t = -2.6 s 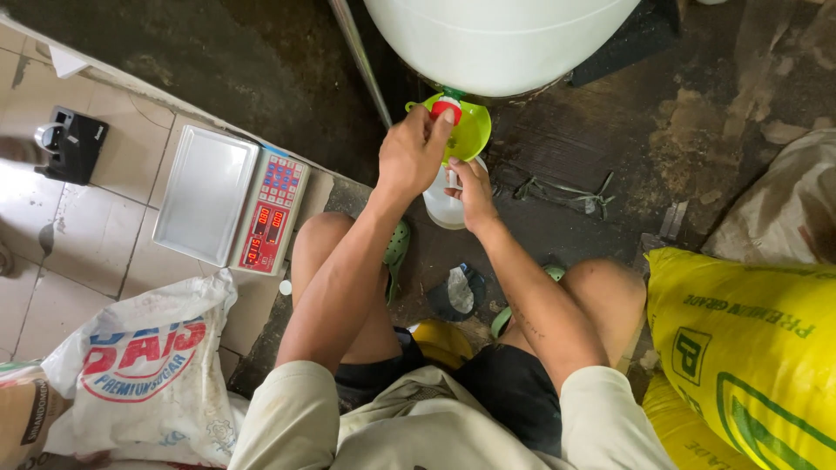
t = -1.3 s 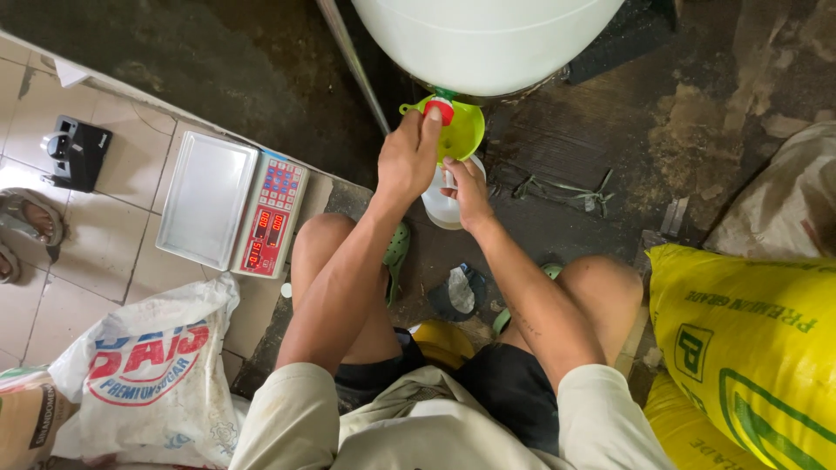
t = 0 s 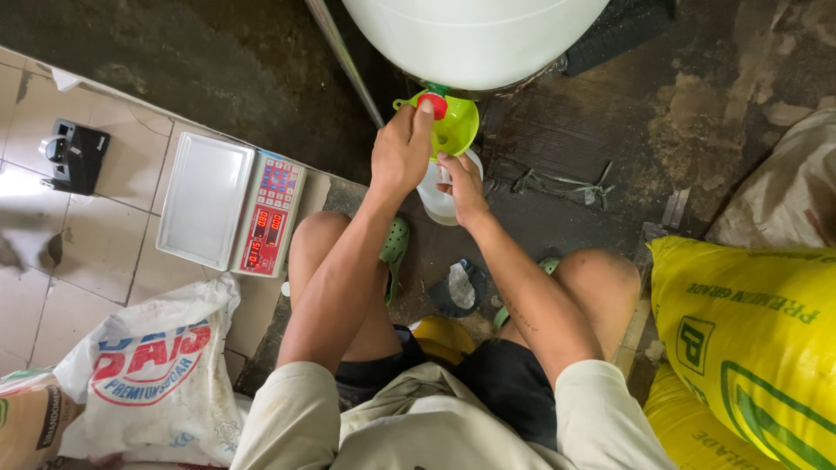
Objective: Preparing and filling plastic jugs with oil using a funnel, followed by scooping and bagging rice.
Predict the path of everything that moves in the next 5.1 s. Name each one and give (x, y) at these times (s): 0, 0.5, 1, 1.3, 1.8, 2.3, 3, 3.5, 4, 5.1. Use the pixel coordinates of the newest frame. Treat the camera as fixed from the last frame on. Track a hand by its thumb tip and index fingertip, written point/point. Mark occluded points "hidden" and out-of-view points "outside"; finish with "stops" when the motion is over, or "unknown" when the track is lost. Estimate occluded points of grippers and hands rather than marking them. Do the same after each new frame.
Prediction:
left hand: (426, 106)/(425, 134) (438, 113)/(422, 128) (424, 118)/(415, 126) (426, 107)/(428, 130) (423, 106)/(427, 134) (427, 104)/(429, 117) (429, 111)/(412, 121) (400, 104)/(420, 136) (429, 114)/(411, 120) (400, 95)/(411, 117)

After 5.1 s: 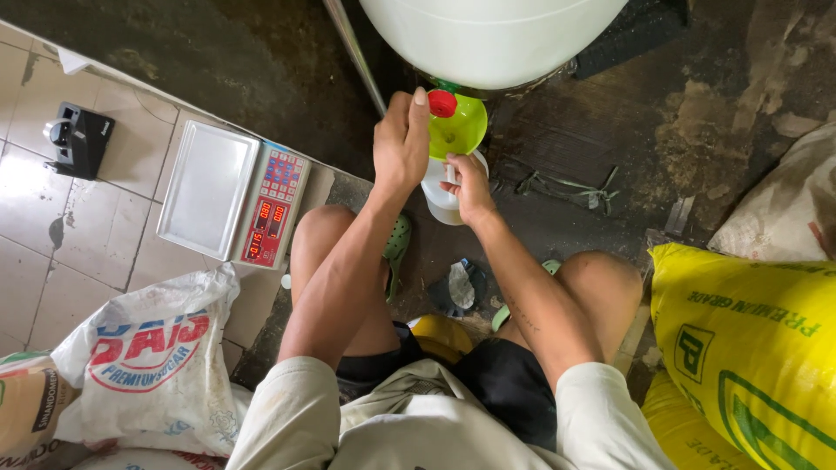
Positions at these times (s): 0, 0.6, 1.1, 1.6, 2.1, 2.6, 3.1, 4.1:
translucent plastic jug: (451, 191) (450, 191) (451, 191) (453, 191) (462, 183) (468, 182) (471, 183) (481, 182)
left hand: (418, 96)/(427, 118) (416, 103)/(432, 132) (419, 102)/(431, 135) (427, 103)/(425, 136) (442, 106)/(435, 129) (437, 107)/(426, 124) (427, 109)/(431, 128) (433, 104)/(442, 135)

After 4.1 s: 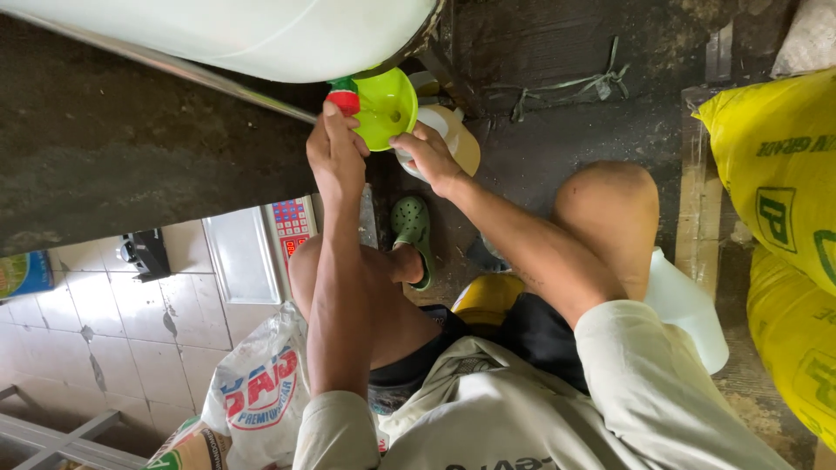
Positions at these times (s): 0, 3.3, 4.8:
lime green plastic funnel: (380, 108) (419, 92) (401, 190)
translucent plastic jug: (439, 145) (429, 184) (455, 232)
red tap knob: (342, 102) hidden (341, 77)
left hand: (326, 107)/(358, 128) (318, 115)/(365, 140) (373, 223)/(377, 225)
right hand: (387, 138)/(389, 129) (424, 124)/(422, 131) (446, 183)/(434, 185)

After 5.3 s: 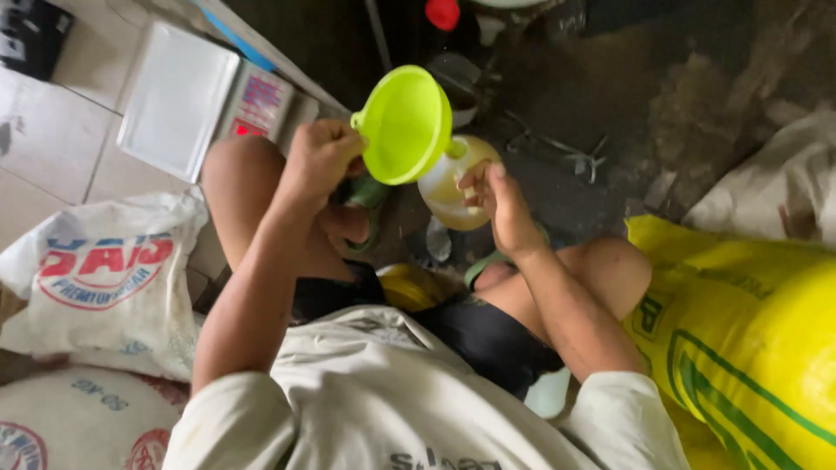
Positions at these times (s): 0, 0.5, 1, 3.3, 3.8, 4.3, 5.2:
lime green plastic funnel: (405, 125) (413, 66) (439, 99) hidden hidden hidden (446, 105)
translucent plastic jug: (460, 183) (491, 129) (500, 115) hidden hidden outside (194, 204)
left hand: (364, 144)/(352, 156) (392, 101)/(395, 103) (421, 122)/(414, 127) unknown
right hand: (498, 168)/(464, 186) (555, 127)/(511, 150) (585, 117)/(528, 136) unknown

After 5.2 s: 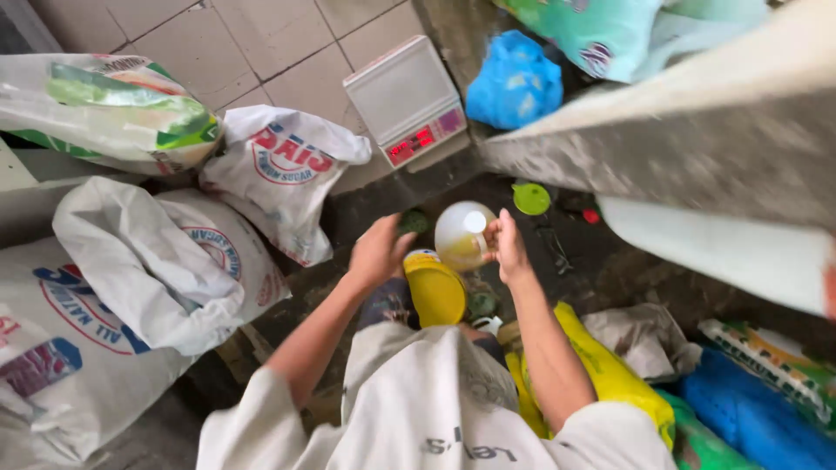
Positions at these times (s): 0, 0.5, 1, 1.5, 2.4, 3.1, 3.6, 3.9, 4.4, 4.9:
translucent plastic jug: (465, 236) (405, 76) (403, 84) (403, 84) hidden hidden hidden hidden hidden hidden
small white jug cap: (475, 222) (407, 63) (404, 71) hidden hidden hidden hidden hidden hidden hidden
left hand: (413, 242)/(402, 223) (284, 325)/(277, 337) (305, 269)/(305, 275) (520, 401)/(503, 392) (627, 415)/(620, 398) outside outside outside outside outside
right hand: (505, 208)/(487, 229) (428, 64)/(418, 74) (404, 141)/(403, 146) (553, 378)/(524, 367) (408, 453)/(406, 443) outside outside outside outside outside

